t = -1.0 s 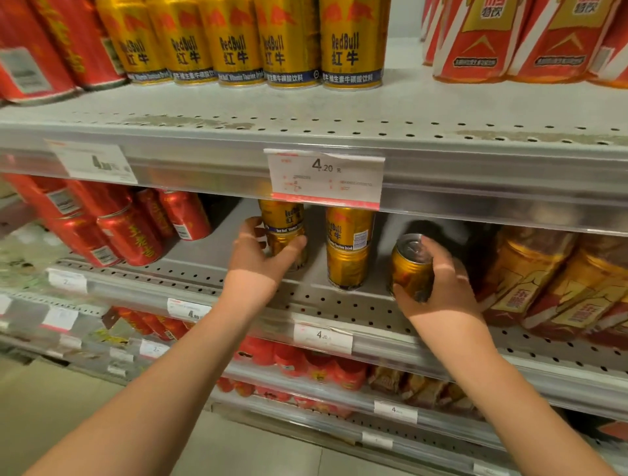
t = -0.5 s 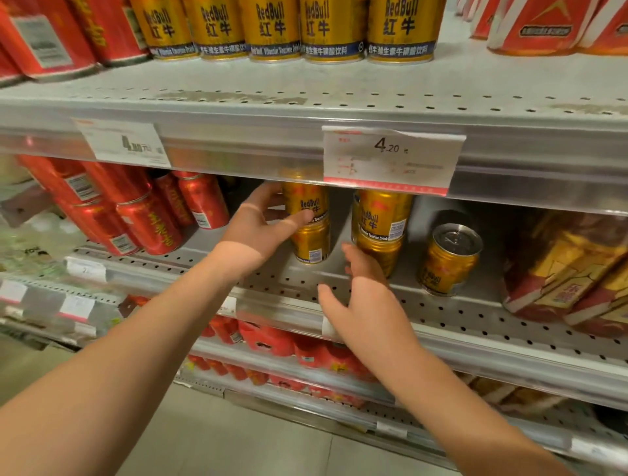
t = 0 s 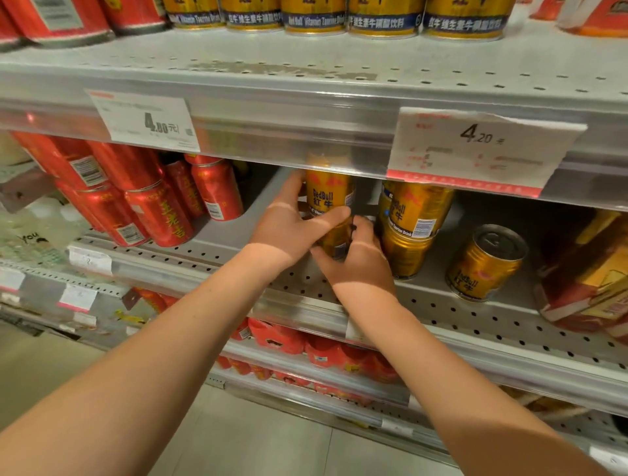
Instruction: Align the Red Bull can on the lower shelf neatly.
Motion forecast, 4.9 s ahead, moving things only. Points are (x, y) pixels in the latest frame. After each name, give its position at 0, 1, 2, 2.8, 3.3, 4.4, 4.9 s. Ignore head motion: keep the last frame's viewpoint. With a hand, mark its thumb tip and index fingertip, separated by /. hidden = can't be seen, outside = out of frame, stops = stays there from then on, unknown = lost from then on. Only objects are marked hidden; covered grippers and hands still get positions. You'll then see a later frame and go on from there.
stack of two gold Red Bull cans: (331, 208) (231, 198) (222, 196) stops
stack of two gold Red Bull cans: (410, 229) (410, 229) (410, 229) (397, 237) (387, 235) (304, 206) (264, 203)
left hand: (345, 211)/(321, 177) (239, 206)/(221, 179) (365, 238)/(344, 201) (401, 213)/(390, 194) (378, 226)/(378, 202) (251, 251)/(255, 252) (228, 253)/(229, 258)
right hand: (312, 244)/(349, 215) (232, 231)/(265, 210) (400, 260)/(434, 253) (384, 266)/(407, 228) (364, 269)/(396, 229) (290, 251)/(317, 227) (261, 254)/(305, 217)

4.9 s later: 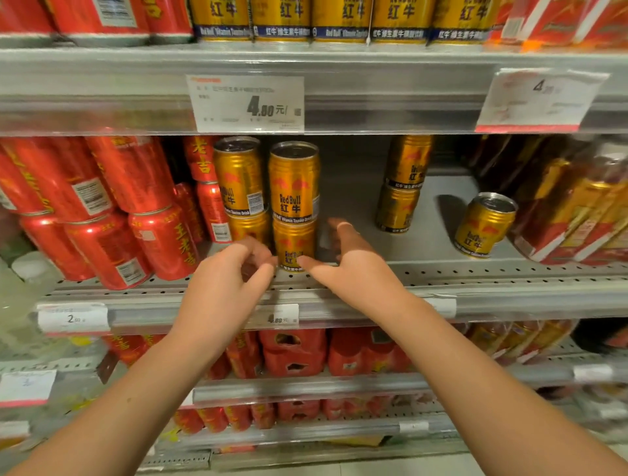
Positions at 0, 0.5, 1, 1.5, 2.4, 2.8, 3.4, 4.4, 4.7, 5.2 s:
stack of two gold Red Bull cans: (403, 184) (403, 184) (404, 196) (414, 204) (382, 210) (357, 209) (344, 209) stops
single gold Red Bull can: (484, 225) (484, 225) (484, 225) (484, 225) (484, 225) (484, 225) (484, 225) (487, 224) (482, 224) (391, 234)
left hand: (270, 262)/(273, 266) (418, 185)/(373, 167) (428, 197)/(399, 175) (439, 198)/(402, 176) (295, 256)/(298, 268) (295, 252)/(286, 263) (293, 250)/(289, 258) (292, 255)/(292, 253) (291, 256)/(289, 260) (288, 262)/(289, 268)
right hand: (297, 259)/(324, 220) (415, 246)/(422, 221) (422, 250)/(424, 219) (410, 240)/(409, 218) (371, 250)/(387, 220) (334, 253)/(362, 229) (322, 249)/(349, 226) (463, 240)/(503, 227) (466, 234)/(493, 224) (379, 249)/(397, 228)

